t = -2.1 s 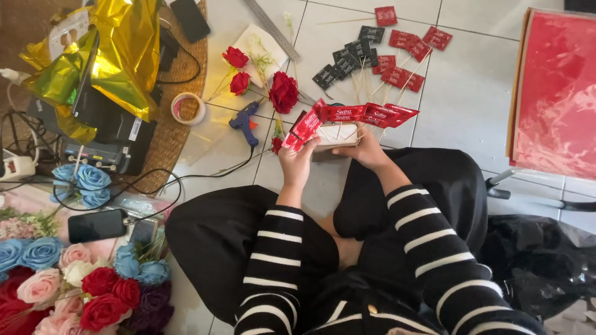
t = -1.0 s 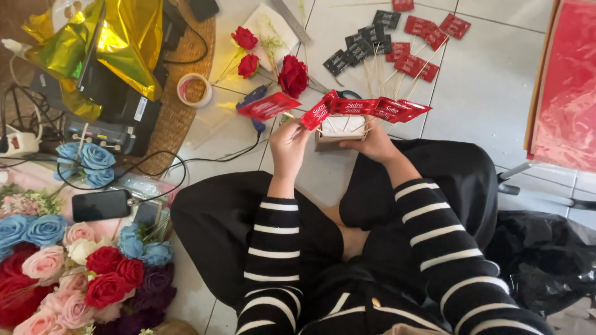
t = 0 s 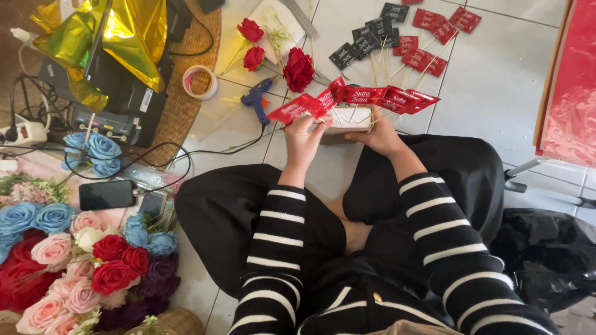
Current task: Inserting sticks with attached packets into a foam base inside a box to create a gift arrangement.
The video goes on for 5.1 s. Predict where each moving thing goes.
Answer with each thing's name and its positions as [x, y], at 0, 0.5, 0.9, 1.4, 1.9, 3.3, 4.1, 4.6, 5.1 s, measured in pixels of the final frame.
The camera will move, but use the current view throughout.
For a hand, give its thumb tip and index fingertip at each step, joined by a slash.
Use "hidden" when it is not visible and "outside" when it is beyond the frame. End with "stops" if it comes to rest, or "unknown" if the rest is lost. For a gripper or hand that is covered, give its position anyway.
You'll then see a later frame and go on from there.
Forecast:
stick with red packets: [295, 109] [282, 101] [279, 85] [285, 79] [292, 89] [298, 98] [279, 93] [287, 53] [276, 62]
left hand: [334, 120]/[330, 118] [323, 114]/[319, 120] [320, 108]/[316, 111] [322, 105]/[316, 106] [325, 106]/[321, 109] [335, 116]/[329, 112] [320, 112]/[316, 111] [324, 89]/[324, 90] [315, 95]/[314, 89]

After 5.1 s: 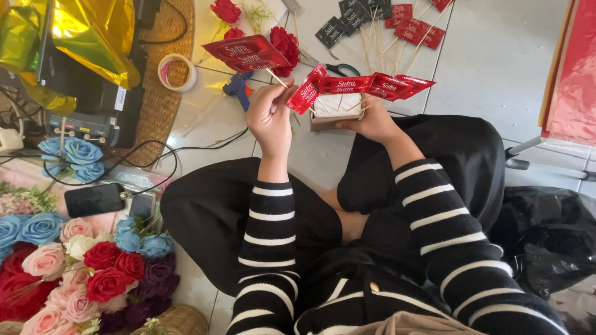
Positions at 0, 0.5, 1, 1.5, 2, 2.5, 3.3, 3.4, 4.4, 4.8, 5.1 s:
cardboard box with foam and packet sticks: [335, 111] [336, 110] [337, 110] [336, 109] [337, 109] [334, 103] [332, 98] stops
stick with red packets: [245, 54] [254, 76] [274, 96] [269, 93] [275, 96] [272, 62] [271, 67] [270, 65] [271, 68] stops
left hand: [293, 87]/[291, 82] [301, 98]/[297, 101] [317, 106]/[310, 105] [310, 105]/[306, 100] [315, 110]/[311, 107] [310, 93]/[308, 90] [313, 86]/[310, 86] [313, 84]/[311, 82] [328, 80]/[323, 76] stops
right hand: [335, 129]/[342, 92] [336, 129]/[341, 93] [334, 130]/[340, 95] [333, 129]/[339, 94] [333, 129]/[338, 91] [335, 114]/[344, 79] stops

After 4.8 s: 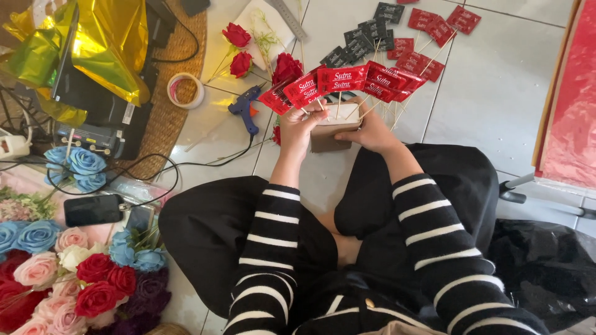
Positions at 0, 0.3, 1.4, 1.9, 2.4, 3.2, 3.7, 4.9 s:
cardboard box with foam and packet sticks: [335, 127] [335, 127] [336, 128] [335, 130] [336, 129] [336, 159] [332, 162] [331, 162]
stick with red packets: [276, 99] [277, 100] [279, 104] [285, 112] [281, 109] [259, 101] [250, 106] [248, 105]
left hand: [331, 112]/[325, 107] [328, 112]/[322, 107] [321, 121]/[315, 108] [317, 121]/[318, 124] [312, 117]/[314, 117] [296, 121]/[299, 125] [286, 122]/[290, 125] [283, 125]/[289, 124]
right hand: [335, 138]/[344, 108] [334, 140]/[344, 109] [336, 142]/[345, 110] [335, 144]/[344, 112] [334, 142]/[344, 111] [335, 139]/[341, 128] [328, 146]/[337, 132] [330, 167]/[336, 131]

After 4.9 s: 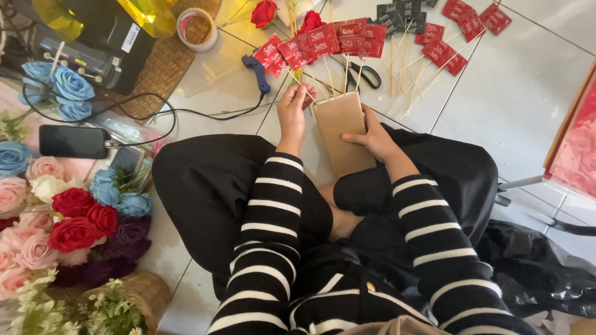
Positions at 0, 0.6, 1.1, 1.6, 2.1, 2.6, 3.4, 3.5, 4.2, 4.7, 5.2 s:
cardboard box with foam and packet sticks: [345, 134] [347, 131] [360, 136] [356, 160] [353, 159] stops
stick with red packets: [271, 56] [272, 56] [273, 55] [261, 94] [258, 107] [249, 87] [242, 87] [243, 86] [267, 112] [262, 105] [270, 114]
left hand: [303, 86]/[309, 86] [305, 87]/[313, 89] [328, 102]/[326, 93] [309, 132]/[308, 129] [309, 138]/[310, 137] [299, 125]/[297, 122] [253, 103]/[250, 87] [272, 113]/[268, 99] [309, 141]/[307, 136] [307, 134]/[310, 130] [316, 138]/[317, 134]
right hand: [344, 138]/[356, 103] [344, 137]/[357, 100] [356, 155]/[381, 116] [350, 181]/[377, 139] [349, 180]/[375, 137] [347, 179]/[370, 137] [349, 184]/[367, 140] [348, 183]/[367, 142] [351, 181]/[370, 140] [353, 172]/[366, 135] [356, 171]/[367, 133]

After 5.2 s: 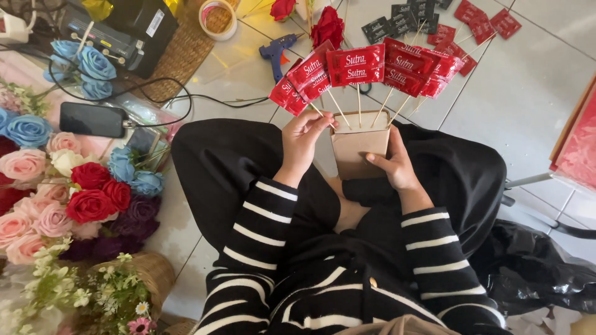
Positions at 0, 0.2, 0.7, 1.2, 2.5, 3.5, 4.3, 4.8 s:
stick with red packets: [289, 93] [291, 87] [271, 61] [276, 54] [247, 67] [267, 60] [278, 73] [289, 76]
left hand: [331, 119]/[333, 115] [330, 114]/[332, 109] [306, 96]/[307, 89] [334, 117]/[331, 107] [317, 114]/[313, 105] [325, 114]/[321, 107] [328, 117]/[325, 115] [328, 115]/[326, 113]

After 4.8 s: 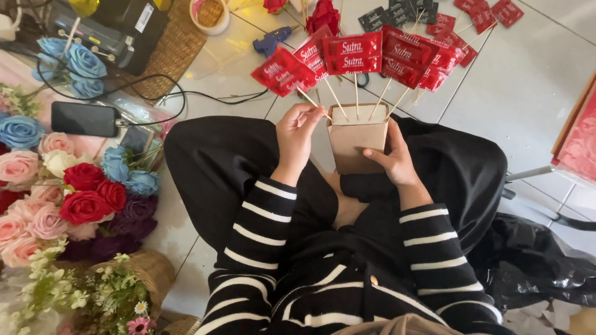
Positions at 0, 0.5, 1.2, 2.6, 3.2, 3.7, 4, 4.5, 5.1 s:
cardboard box with foam and packet sticks: [359, 140] [356, 140] [359, 139] [360, 87] [361, 82] [361, 84] stops
stick with red packets: [283, 72] [290, 74] [293, 69] [321, 52] [307, 50] [317, 67] [330, 49] [340, 47] [317, 70]
left hand: [325, 111]/[323, 109] [327, 113]/[324, 114] [322, 101]/[323, 103] [341, 56]/[329, 31] [320, 31]/[314, 18] [324, 50]/[338, 31] [342, 57]/[353, 16] [354, 64]/[350, 13] [375, 44]/outside
right hand: [361, 152]/[378, 113] [361, 149]/[374, 112] [365, 147]/[377, 111] [365, 107]/[378, 68] [364, 104]/[374, 69] [361, 101]/[373, 65] [363, 102]/[374, 67] [365, 103]/[375, 67] [370, 103]/[378, 64]

